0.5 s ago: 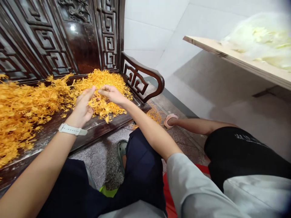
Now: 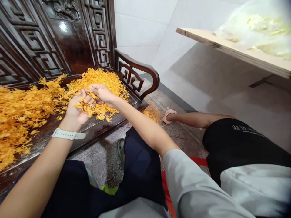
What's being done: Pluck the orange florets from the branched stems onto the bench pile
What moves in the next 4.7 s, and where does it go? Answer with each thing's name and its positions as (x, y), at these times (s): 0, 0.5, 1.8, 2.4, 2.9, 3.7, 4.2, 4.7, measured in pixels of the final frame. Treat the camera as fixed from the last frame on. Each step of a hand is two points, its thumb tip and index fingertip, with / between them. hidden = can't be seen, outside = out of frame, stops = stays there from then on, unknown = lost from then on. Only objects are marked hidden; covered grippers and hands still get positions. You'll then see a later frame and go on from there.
orange branched floret stem: (93, 107) (84, 119) (78, 95) (89, 106) (86, 107) (67, 112) (64, 108) (37, 105)
left hand: (92, 89)/(87, 93) (89, 104)/(84, 107) (81, 91)/(79, 84) (90, 99)/(85, 99) (92, 107)/(85, 103) (76, 108)/(69, 110) (69, 98)/(63, 104) (14, 90)/(29, 102)
right hand: (87, 86)/(90, 92) (88, 100)/(95, 103) (84, 96)/(86, 91) (96, 75)/(101, 84) (103, 77)/(103, 82) (113, 88)/(116, 90) (85, 80)/(87, 92) (89, 92)/(95, 97)

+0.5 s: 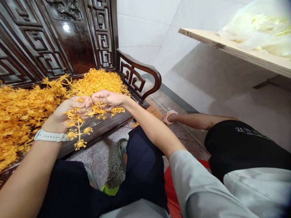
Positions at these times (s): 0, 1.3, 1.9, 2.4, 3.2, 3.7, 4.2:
orange branched floret stem: (85, 119) (80, 95) (91, 106) (88, 107) (69, 111) (66, 108) (40, 104)
left hand: (91, 104)/(85, 106) (83, 91)/(81, 84) (92, 99)/(87, 99) (94, 106)/(87, 103) (78, 108)/(71, 110) (71, 98)/(65, 104) (18, 90)/(32, 101)
right hand: (89, 100)/(97, 103) (86, 96)/(88, 91) (98, 75)/(103, 84) (104, 77)/(105, 82) (114, 88)/(118, 90) (87, 80)/(89, 92) (91, 92)/(97, 97)

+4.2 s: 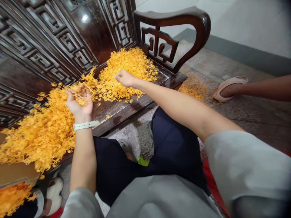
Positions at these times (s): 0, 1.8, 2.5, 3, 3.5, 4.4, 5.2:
orange branched floret stem: (81, 95) hidden (68, 113) (63, 115) (90, 103) (108, 87) (112, 82)
right hand: (114, 77)/(119, 80) (91, 93)/(90, 96) (79, 113)/(82, 110) (64, 111)/(72, 111) (73, 23)/(102, 68) (123, 61)/(127, 68) (127, 57)/(131, 57)

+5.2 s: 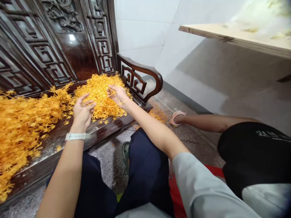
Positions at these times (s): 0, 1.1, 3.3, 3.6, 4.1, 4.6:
orange branched floret stem: (89, 104) (94, 116) (91, 124) (97, 119) (88, 112) (75, 108)
left hand: (97, 104)/(87, 95) (87, 94)/(88, 102) (88, 101)/(92, 106) (91, 103)/(94, 105) (83, 98)/(84, 101) (85, 99)/(83, 105)
right hand: (108, 86)/(111, 87) (108, 87)/(113, 86) (121, 87)/(122, 87) (116, 88)/(117, 77) (86, 108)/(84, 104) (56, 109)/(64, 106)

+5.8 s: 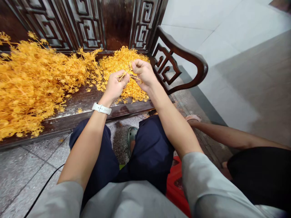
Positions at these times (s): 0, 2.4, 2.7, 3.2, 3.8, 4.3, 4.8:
orange branched floret stem: hidden hidden (91, 54) (90, 61) (116, 11) (160, 93) (140, 95)
left hand: (132, 77)/(125, 82) (107, 74)/(104, 72) (93, 81)/(90, 72) (92, 87)/(94, 76) (78, 69)/(66, 62) (141, 60)/(143, 71) (144, 85)/(133, 90)
right hand: (130, 58)/(133, 65) (149, 132)/(147, 132) (146, 121)/(146, 120) (87, 60)/(96, 65) (135, 36)/(140, 45) (171, 78)/(170, 79) (161, 87)/(160, 91)

